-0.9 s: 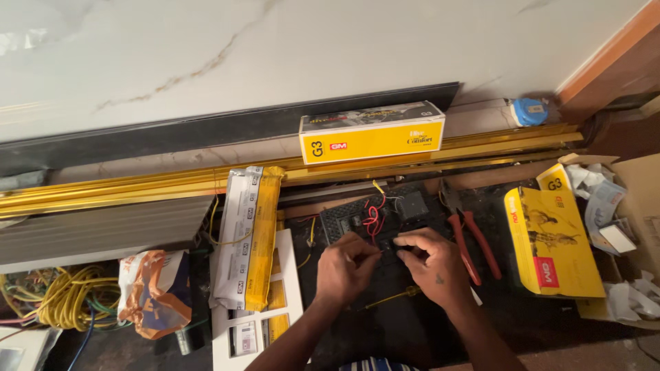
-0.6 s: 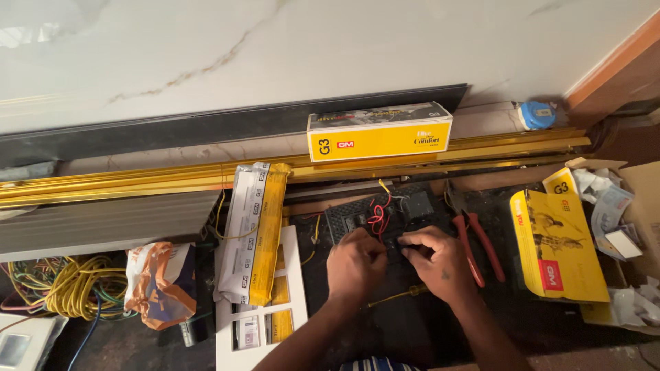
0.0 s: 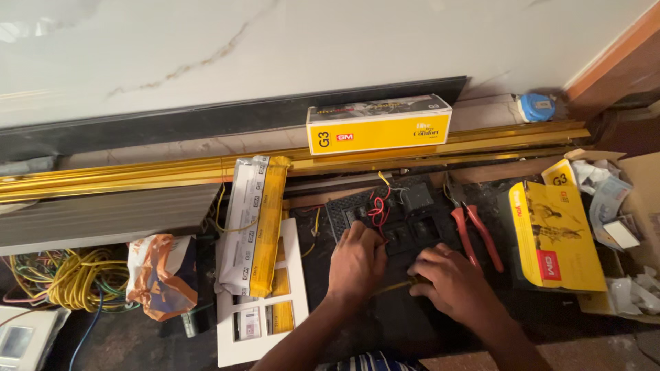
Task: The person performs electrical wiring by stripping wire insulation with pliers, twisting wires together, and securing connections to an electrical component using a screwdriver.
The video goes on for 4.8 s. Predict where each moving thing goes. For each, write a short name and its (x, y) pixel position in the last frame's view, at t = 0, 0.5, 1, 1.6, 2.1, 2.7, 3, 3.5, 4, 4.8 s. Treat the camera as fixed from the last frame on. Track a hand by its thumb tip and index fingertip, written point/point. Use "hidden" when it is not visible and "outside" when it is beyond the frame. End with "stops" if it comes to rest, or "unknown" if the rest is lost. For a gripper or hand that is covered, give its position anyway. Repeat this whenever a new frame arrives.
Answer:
yellow tester screwdriver: (406, 284) (432, 251) (420, 240) (407, 245) (406, 245) (390, 242) stops
right hand: (412, 293)/(411, 271) (435, 260)/(440, 245) (420, 245)/(428, 236) (403, 248)/(422, 246) (407, 249)/(431, 256) (395, 240)/(414, 236) (390, 236)/(406, 234) (400, 238)/(408, 229) (388, 231)/(387, 219) (388, 243)/(409, 227)

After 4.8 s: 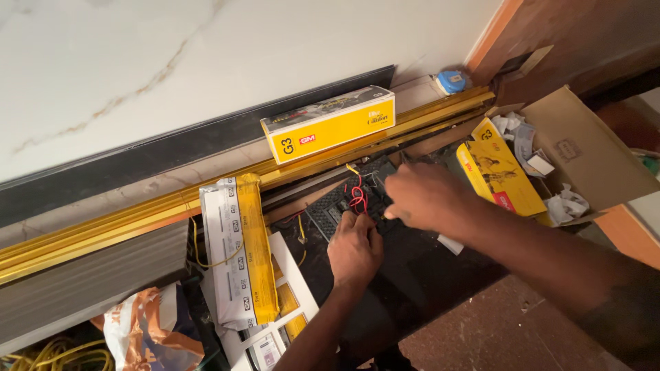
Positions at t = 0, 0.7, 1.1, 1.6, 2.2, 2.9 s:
yellow tester screwdriver: (386, 216) (383, 219) (384, 214) (412, 219) (409, 215) (390, 215)
left hand: (373, 229)/(369, 228) (376, 226)/(372, 226) (374, 227)/(371, 226) (391, 228)/(372, 216) (387, 221)/(376, 212) (387, 222)/(378, 212)
right hand: (389, 219)/(403, 199) (385, 239)/(387, 212) (386, 243)/(387, 225) (419, 231)/(422, 214) (412, 225)/(416, 211) (398, 210)/(406, 203)

